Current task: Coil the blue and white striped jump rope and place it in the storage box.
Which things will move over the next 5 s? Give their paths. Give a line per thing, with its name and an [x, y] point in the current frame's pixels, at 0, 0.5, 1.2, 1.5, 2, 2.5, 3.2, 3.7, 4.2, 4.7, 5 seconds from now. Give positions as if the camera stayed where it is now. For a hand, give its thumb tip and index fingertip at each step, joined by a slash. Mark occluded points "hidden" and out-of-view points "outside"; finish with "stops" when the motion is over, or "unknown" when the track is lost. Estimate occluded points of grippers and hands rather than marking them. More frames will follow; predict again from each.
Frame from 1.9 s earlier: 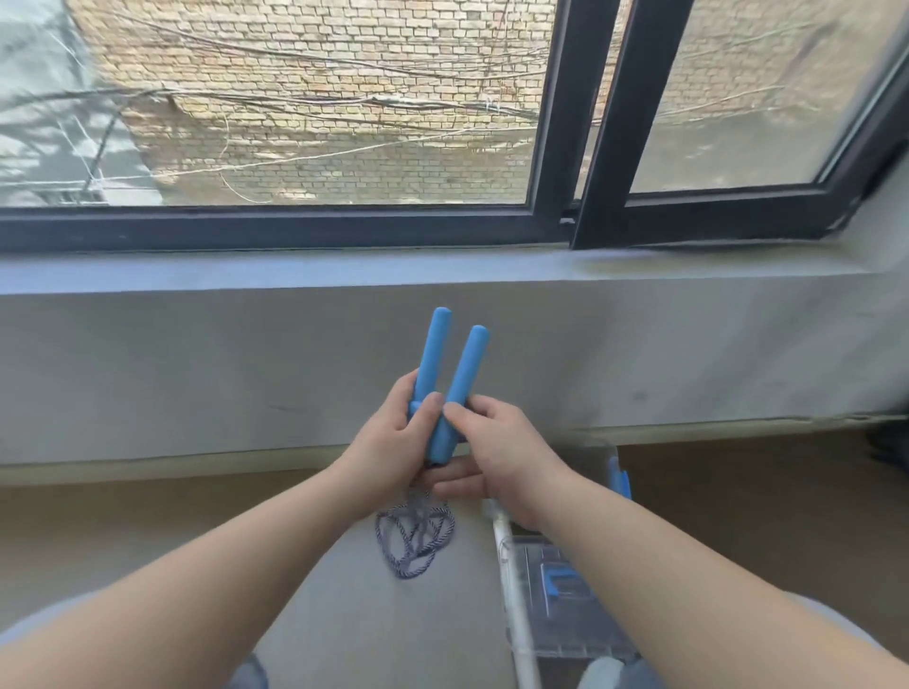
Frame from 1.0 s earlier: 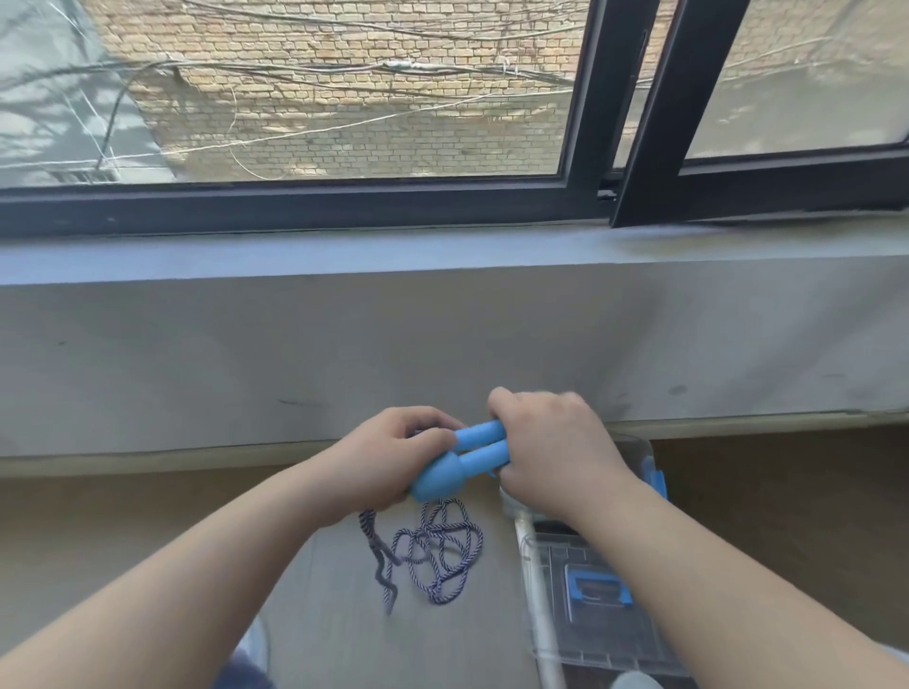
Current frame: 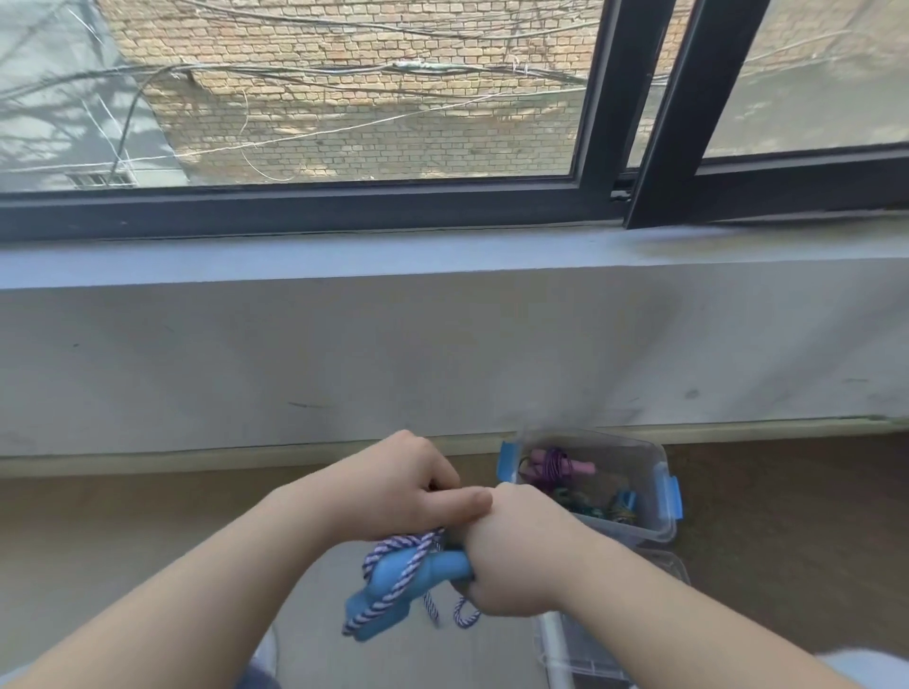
blue-handled striped jump rope: [412, 575] [467, 416] [423, 532] [490, 393] [435, 546] [487, 413] [454, 511] [485, 408] [442, 551] [505, 402] [450, 534]
left hand: [486, 490]/[413, 497] [448, 434]/[438, 476] [473, 443]/[407, 468] [470, 433]/[447, 475] [486, 464]/[424, 473] [491, 461]/[462, 491] [478, 424]/[425, 460] [460, 432]/[462, 477] [488, 460]/[408, 465] [516, 503]/[470, 510] [501, 472]/[430, 465]
right hand: [457, 560]/[465, 557] [496, 455]/[512, 460] [465, 520]/[475, 507] [523, 435]/[532, 439] [485, 528]/[485, 521] [524, 449]/[531, 442] [493, 506]/[513, 498] [514, 446]/[522, 454] [482, 536]/[492, 531] [526, 441]/[532, 443] [488, 526]/[494, 519]

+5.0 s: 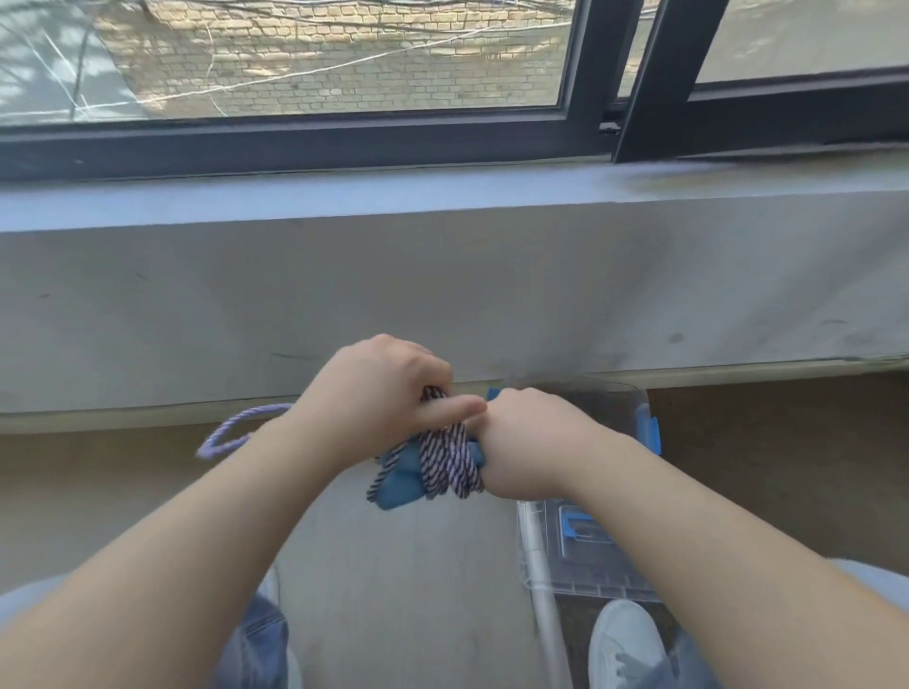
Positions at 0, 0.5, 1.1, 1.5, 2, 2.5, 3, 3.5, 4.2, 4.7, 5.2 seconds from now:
blue-handled striped jump rope: [433, 462] [445, 397] [434, 496] [473, 338] [470, 360] [463, 376] [474, 372] [465, 384] [464, 375] [456, 368] [488, 303]
right hand: [470, 454]/[476, 449] [464, 435]/[500, 428] [479, 480]/[485, 481] [471, 378]/[487, 390] [505, 384]/[507, 360] [498, 356]/[456, 348] [491, 339]/[478, 341] [483, 375]/[470, 343] [451, 370]/[453, 355] [469, 412]/[460, 395] [473, 379]/[459, 369]

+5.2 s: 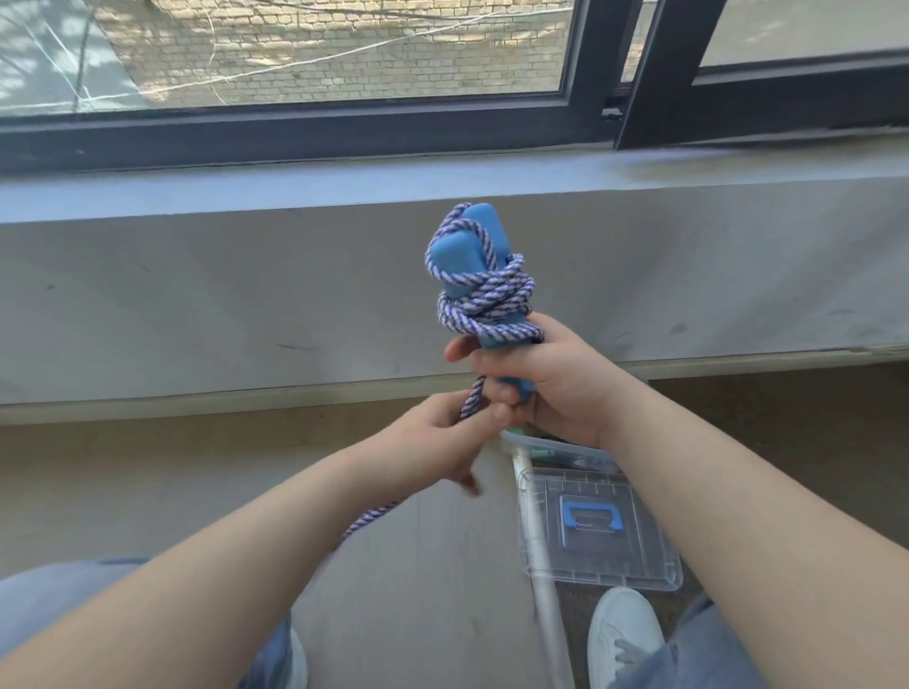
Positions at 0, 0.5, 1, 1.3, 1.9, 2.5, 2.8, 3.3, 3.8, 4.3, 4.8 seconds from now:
blue-handled striped jump rope: [486, 291] [487, 379] [462, 364] [498, 346] [435, 437] [433, 401] [440, 373] [456, 379] [450, 390] [473, 417] [480, 413]
left hand: [508, 404]/[514, 432] [486, 414]/[425, 417] [423, 380]/[418, 394] [473, 416]/[433, 424] [442, 385]/[441, 426] [384, 348]/[395, 344] [395, 369]/[413, 324] [434, 340]/[447, 353] [428, 361]/[440, 352] [447, 395]/[455, 391] [450, 377]/[457, 390]
right hand: [470, 368]/[457, 357] [514, 410]/[516, 385] [493, 403]/[468, 385] [528, 373]/[507, 334] [488, 430]/[427, 396] [433, 387]/[408, 353] [450, 361]/[439, 364] [468, 348]/[447, 319] [471, 372]/[450, 352] [471, 373]/[447, 345] [463, 370]/[463, 371]

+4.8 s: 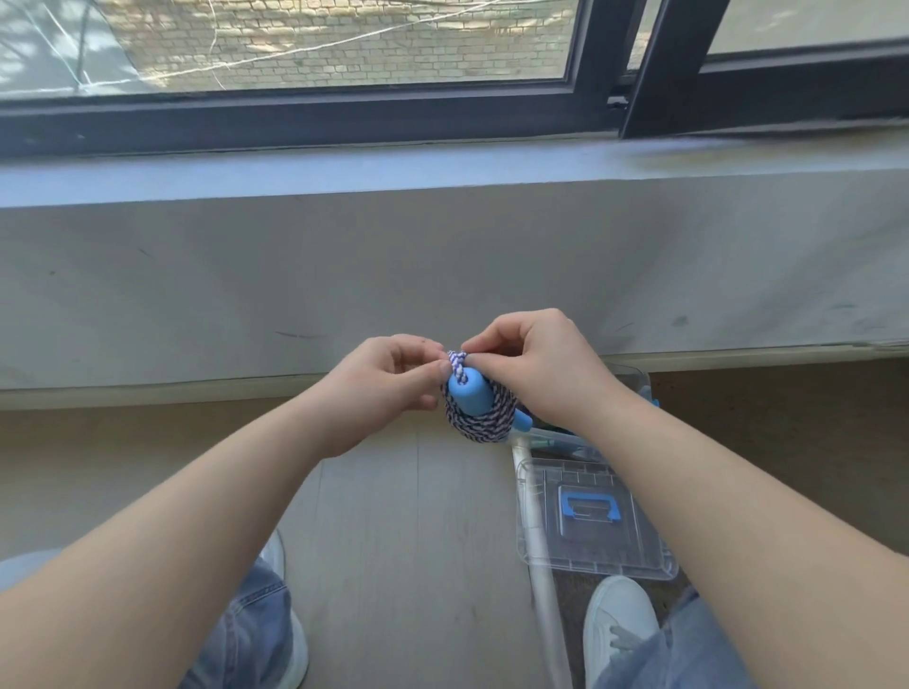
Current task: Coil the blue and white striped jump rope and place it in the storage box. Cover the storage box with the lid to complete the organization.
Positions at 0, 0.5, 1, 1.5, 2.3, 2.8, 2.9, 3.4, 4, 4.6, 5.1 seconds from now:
blue-handled striped jump rope: [480, 401] [447, 398] [466, 391] [478, 385] [492, 381] [534, 387] [552, 391] [568, 392] [577, 428] stops
clear lid with blue handle: [592, 519] [592, 519] [592, 519] [592, 519] [592, 519] [592, 519] [592, 519] [592, 519] [592, 519] [581, 509] [571, 421]
left hand: [451, 364]/[457, 377] [437, 315]/[431, 368] [475, 364]/[458, 389] [463, 392]/[457, 369] [465, 367]/[463, 363] [518, 387]/[494, 356] [526, 397]/[507, 368] [544, 406]/[543, 395] [537, 466]/[533, 458] [542, 482]/[516, 475] [481, 384]/[477, 400]
right hand: [463, 358]/[464, 358] [434, 437]/[421, 371] [468, 407]/[454, 359] [485, 404]/[483, 361] [501, 408]/[520, 388] [525, 408]/[549, 394] [544, 414]/[557, 403] [587, 400]/[586, 374] [616, 505]/[611, 481] [624, 503]/[651, 488] [691, 415]/[674, 413]

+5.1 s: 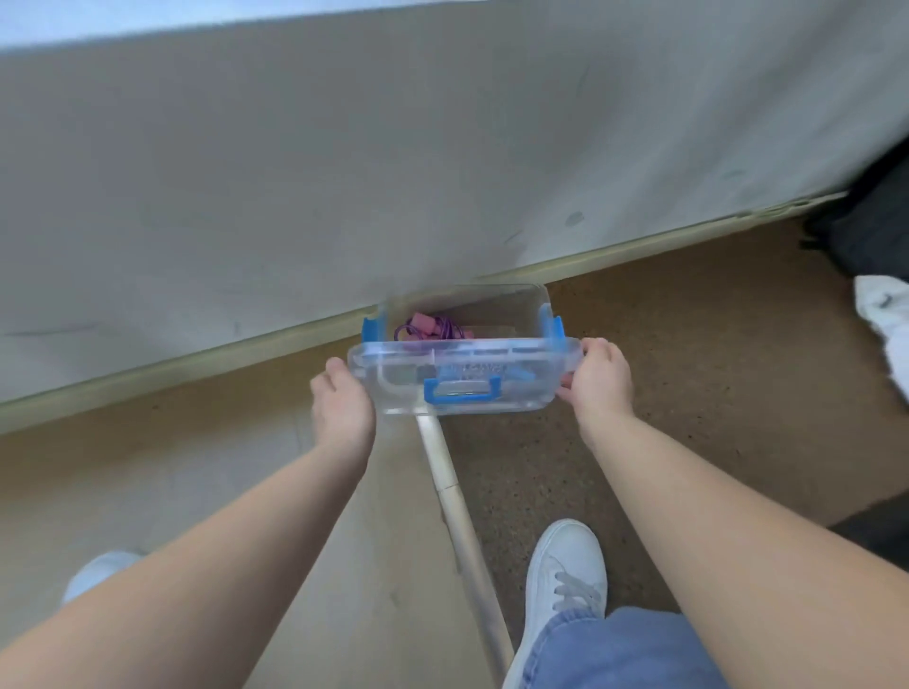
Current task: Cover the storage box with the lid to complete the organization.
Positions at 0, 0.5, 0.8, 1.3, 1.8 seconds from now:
clear lid with blue handle: [463, 372] [469, 340] stops
left hand: [333, 355]/[341, 371] [387, 338]/[373, 323] [385, 340]/[380, 323] [391, 340]/[375, 356] [385, 338]/[386, 356]
right hand: [597, 339]/[579, 337] [548, 342]/[556, 298] [549, 331]/[548, 297] [551, 336]/[579, 314] [553, 336]/[560, 319]

